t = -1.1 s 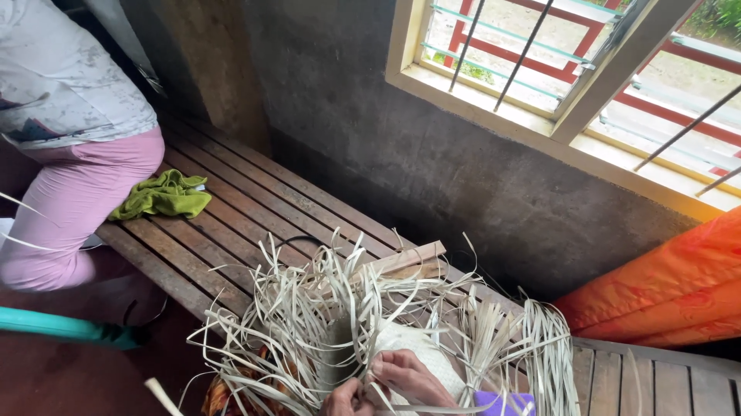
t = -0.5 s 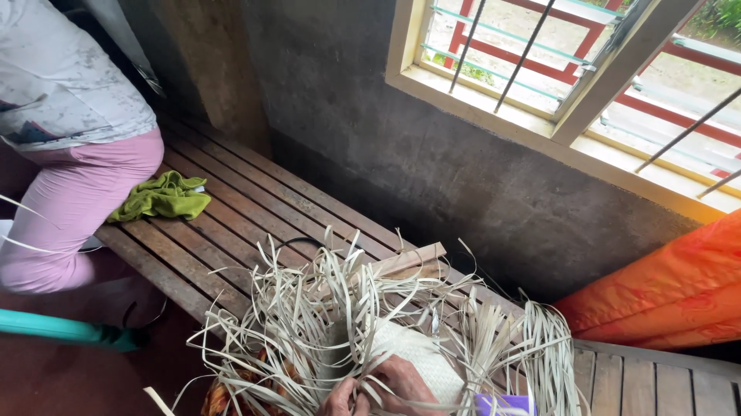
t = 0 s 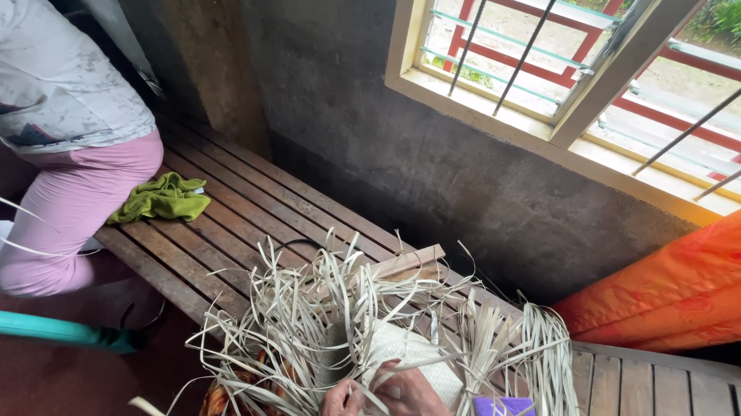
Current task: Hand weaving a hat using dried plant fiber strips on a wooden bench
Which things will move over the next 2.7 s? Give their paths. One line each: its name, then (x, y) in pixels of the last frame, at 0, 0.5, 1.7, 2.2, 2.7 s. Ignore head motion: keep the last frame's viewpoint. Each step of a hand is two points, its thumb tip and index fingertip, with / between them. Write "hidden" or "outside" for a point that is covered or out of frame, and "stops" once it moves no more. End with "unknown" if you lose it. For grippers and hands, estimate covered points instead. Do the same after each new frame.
dried plant fiber strip: hidden hidden (327, 356) (315, 350) (221, 305)
left hand: (363, 390)/(359, 400) (370, 391)/(362, 402) (314, 344)/(317, 357) (305, 335)/(306, 340) (239, 317)/(238, 323)
right hand: (369, 396)/(373, 400) outside/(422, 372) (375, 412)/outside outside (377, 414)/outside

